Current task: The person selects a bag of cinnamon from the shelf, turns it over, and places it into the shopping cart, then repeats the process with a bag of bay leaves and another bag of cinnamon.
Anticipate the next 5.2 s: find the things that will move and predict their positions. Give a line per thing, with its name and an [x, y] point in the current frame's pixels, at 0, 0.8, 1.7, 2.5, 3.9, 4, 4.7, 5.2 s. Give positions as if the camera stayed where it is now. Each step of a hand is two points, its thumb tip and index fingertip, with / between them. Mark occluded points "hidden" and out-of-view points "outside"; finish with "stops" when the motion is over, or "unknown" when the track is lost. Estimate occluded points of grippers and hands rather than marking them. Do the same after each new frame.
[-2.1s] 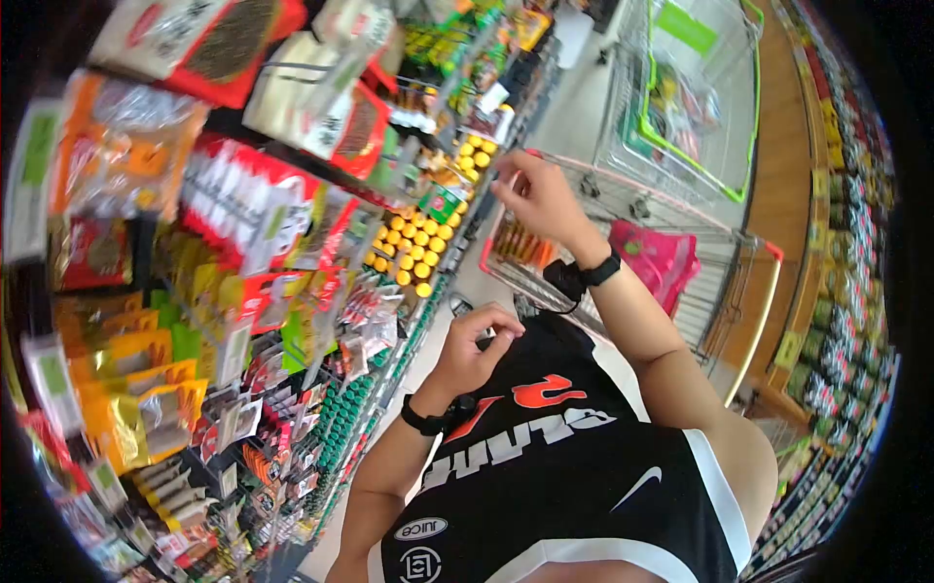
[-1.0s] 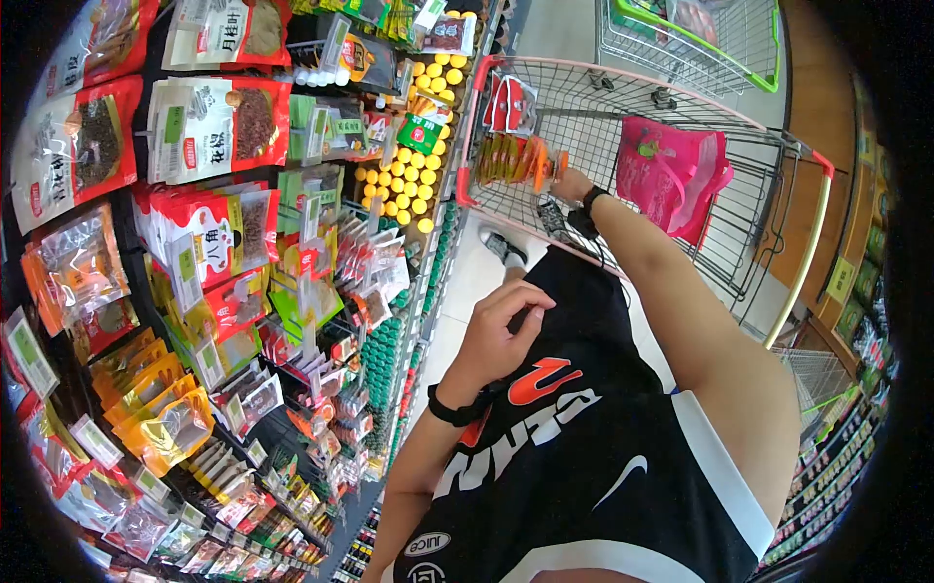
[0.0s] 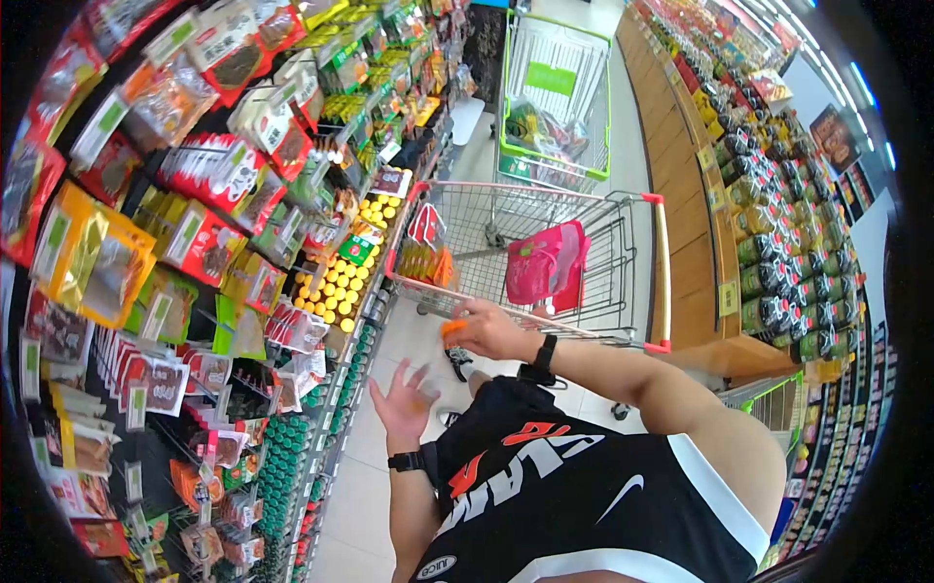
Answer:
orange bag of cinnamon: [455, 329] [353, 398] [328, 360] [304, 316] [191, 86] [188, 84] [189, 100] [173, 102]
hinged green and white price tag: [99, 131] [99, 131] [99, 131] [99, 131] [141, 43] [142, 42] [172, 41] [172, 41]
left hand: [375, 376]/[409, 360] [378, 425]/[366, 421] [398, 432]/[334, 403] [329, 322]/[332, 324] [186, 49]/[166, 25] [187, 50]/[167, 24] [217, 74]/[201, 50] [280, 125]/[274, 104]
right hand: [460, 342]/[451, 339] [397, 418]/[382, 359] [371, 409]/[331, 384] [343, 319]/[338, 309] [226, 78]/[221, 80] [222, 77]/[218, 79] [210, 82]/[206, 66] [212, 113]/[203, 83]

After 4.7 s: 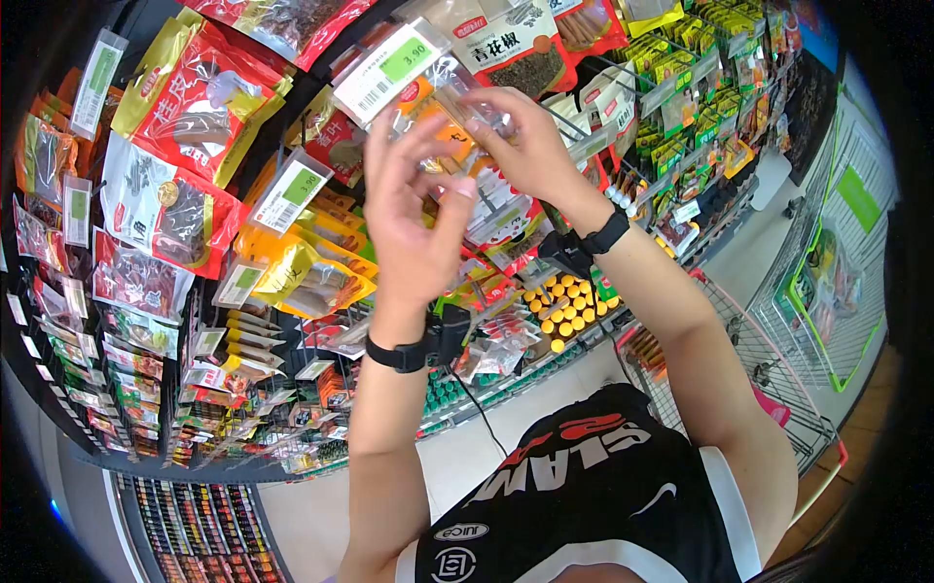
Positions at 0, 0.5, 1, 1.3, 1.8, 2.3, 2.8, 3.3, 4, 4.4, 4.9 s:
orange bag of cinnamon: [445, 124] [422, 111] [422, 111] [422, 111] [422, 111] [422, 111] [422, 111] [422, 111] [422, 111] [422, 111] hidden
orange bag of cinnamon: hidden hidden hidden [670, 362] [671, 363] [682, 376] [665, 350] [571, 313] [541, 313] [564, 251] [520, 160]
left hand: [469, 180]/[438, 120] [560, 260]/[561, 227] [570, 353]/[575, 347] [611, 369]/[615, 363] [617, 377]/[622, 372] [620, 383]/[623, 376] [626, 358]/[626, 335] [554, 335]/[554, 318] [538, 382]/[536, 340] [489, 350]/[479, 296] [415, 190]/[379, 125]
right hand: [472, 128]/[467, 96] [477, 162]/[465, 111] [684, 286]/[686, 281] [675, 366]/[676, 360] [658, 378]/[673, 369] [674, 373]/[676, 378] [691, 351]/[682, 359] [623, 312]/[629, 304] [541, 343]/[541, 317] [560, 286]/[562, 251] [522, 190]/[523, 165]

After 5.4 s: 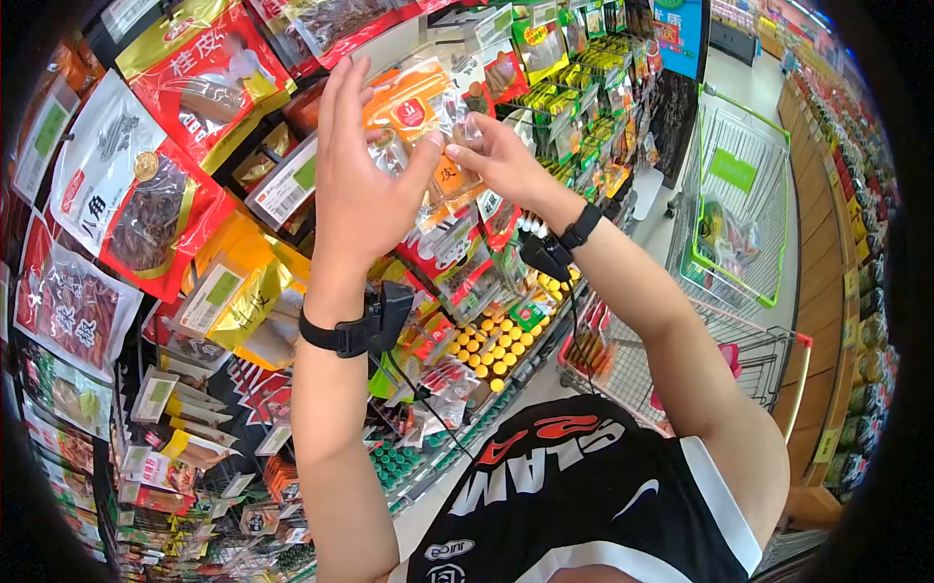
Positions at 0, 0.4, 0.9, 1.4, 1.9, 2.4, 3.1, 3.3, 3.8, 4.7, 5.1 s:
orange bag of cinnamon: [423, 143] [421, 132] [422, 143] [420, 132] [423, 136] [427, 139] [390, 153] stops
hinged green and white price tag: [394, 47] [386, 48] [393, 49] [391, 47] [388, 51] [399, 66] [405, 83] [405, 83] [405, 83] hidden hidden
left hand: [428, 132]/[368, 59] [438, 145]/[390, 67] [457, 150]/[412, 78] [440, 141]/[405, 74] [442, 162]/[412, 98] [444, 175]/[405, 101] [526, 378]/[526, 343] [521, 392]/[521, 363] [560, 401]/[561, 379] [562, 413]/[560, 397] [555, 407]/[549, 391]
right hand: [445, 148]/[446, 136] [440, 141]/[434, 123] [446, 150]/[431, 118] [442, 135]/[434, 114] [443, 133]/[434, 114] [436, 136]/[434, 105] [461, 168]/[451, 140] [556, 211]/[553, 209] [623, 372]/[629, 372] [592, 379]/[596, 379] [593, 359]/[601, 363]

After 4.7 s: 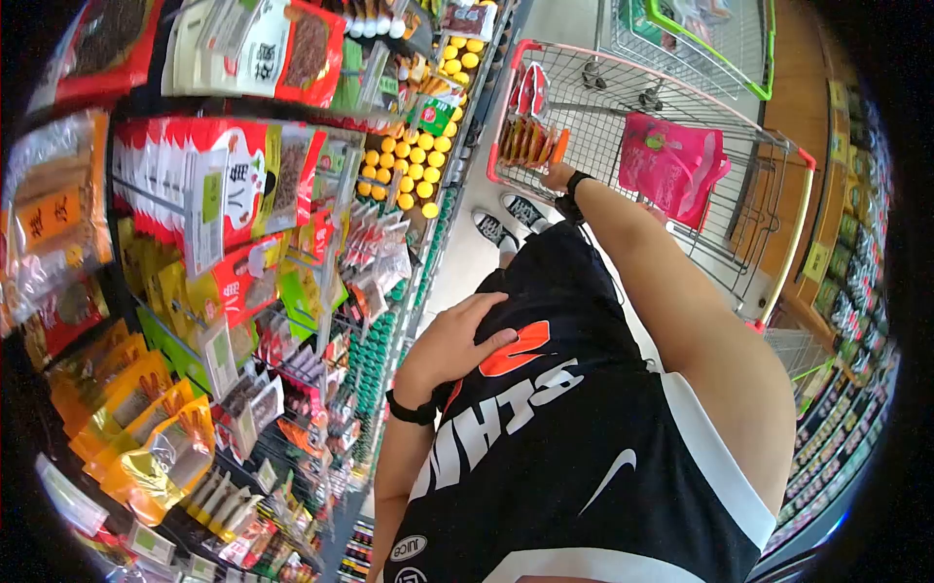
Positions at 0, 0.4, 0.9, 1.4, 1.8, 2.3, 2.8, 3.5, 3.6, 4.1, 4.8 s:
orange bag of cinnamon: [558, 153] [553, 149] [561, 150] [556, 148] [561, 143] [508, 130] [412, 222] [376, 249] [373, 252] [368, 247] [379, 203]
left hand: [513, 335]/[504, 297] [501, 326]/[487, 290] [482, 315]/[473, 280] [486, 327]/[475, 294] [482, 331]/[470, 295] [464, 303]/[430, 257] [417, 267]/[407, 248] [377, 299]/[369, 275] [377, 300]/[369, 276] [371, 297]/[363, 274] [393, 364]/[368, 281]
right hand: [541, 180]/[547, 175] [537, 161]/[547, 159] [553, 158]/[557, 158] [560, 159]/[555, 142] [561, 152]/[556, 140] [524, 135]/[512, 140] [445, 256]/[433, 231] [398, 282]/[388, 260] [390, 285]/[380, 263] [395, 271]/[378, 247] [391, 238]/[363, 202]

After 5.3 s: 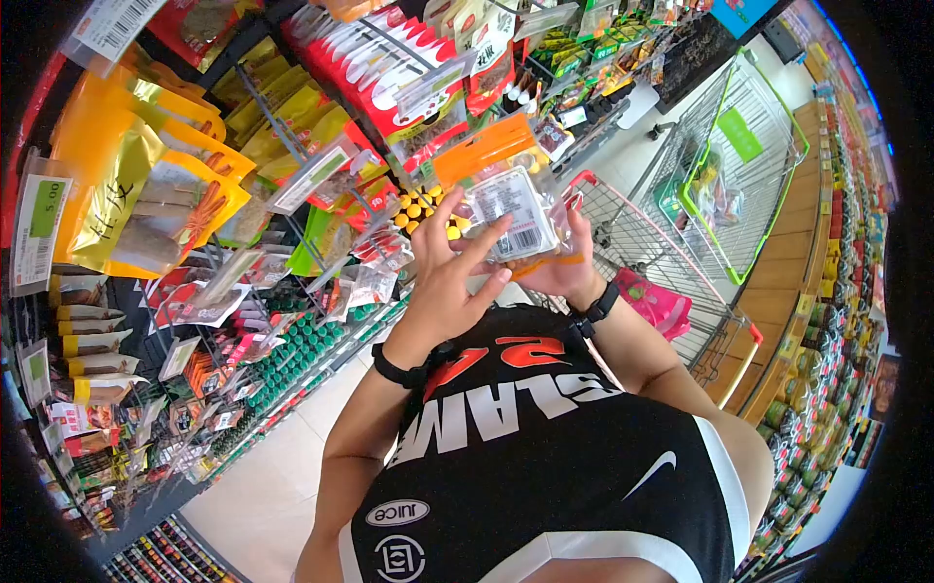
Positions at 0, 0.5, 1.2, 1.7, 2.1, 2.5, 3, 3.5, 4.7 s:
orange bag of cinnamon: [505, 200] [477, 202] [498, 45] outside outside outside outside outside outside
left hand: [506, 273]/[506, 221] [496, 268]/[482, 215] [467, 25]/outside outside unknown
right hand: [579, 203]/[491, 187] [484, 240]/[491, 146] [518, 100]/[502, 81] [507, 13]/outside outside outside outside outside [540, 277]/[544, 275]

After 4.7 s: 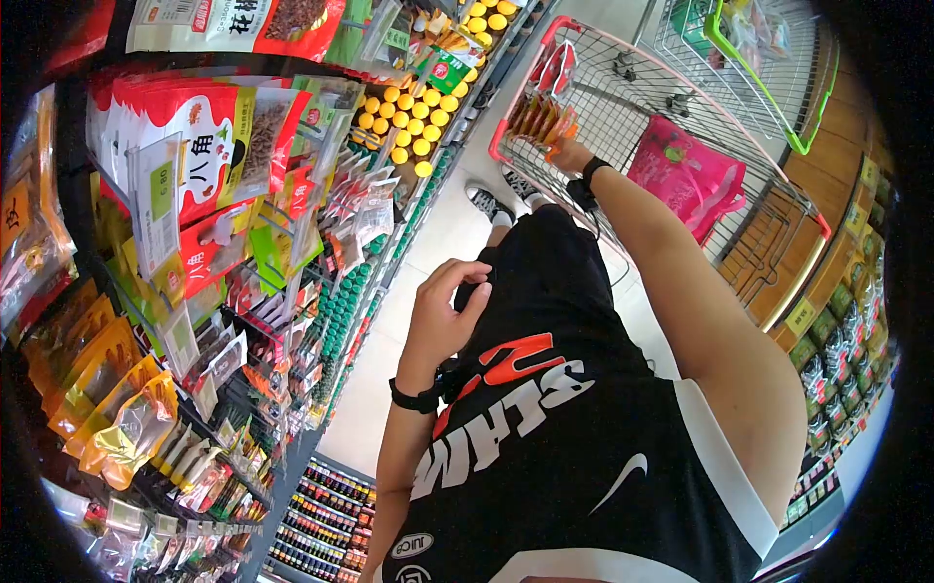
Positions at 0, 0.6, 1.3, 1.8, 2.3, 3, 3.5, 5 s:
orange bag of cinnamon: [563, 137] [569, 143] [396, 390] [369, 420] [378, 410] [209, 438] [76, 161] hidden
left hand: [487, 286]/[487, 272] [481, 337]/[478, 322] [415, 395]/[399, 373] [433, 432]/[377, 441] [396, 423]/[391, 417] [284, 487]/[245, 464] unknown
right hand: [547, 157]/[553, 150] [569, 151]/[578, 149] [434, 405]/[428, 401] [395, 430]/[382, 416] [401, 421]/[396, 411] [319, 426]/[290, 402] [163, 150]/[173, 135] unknown

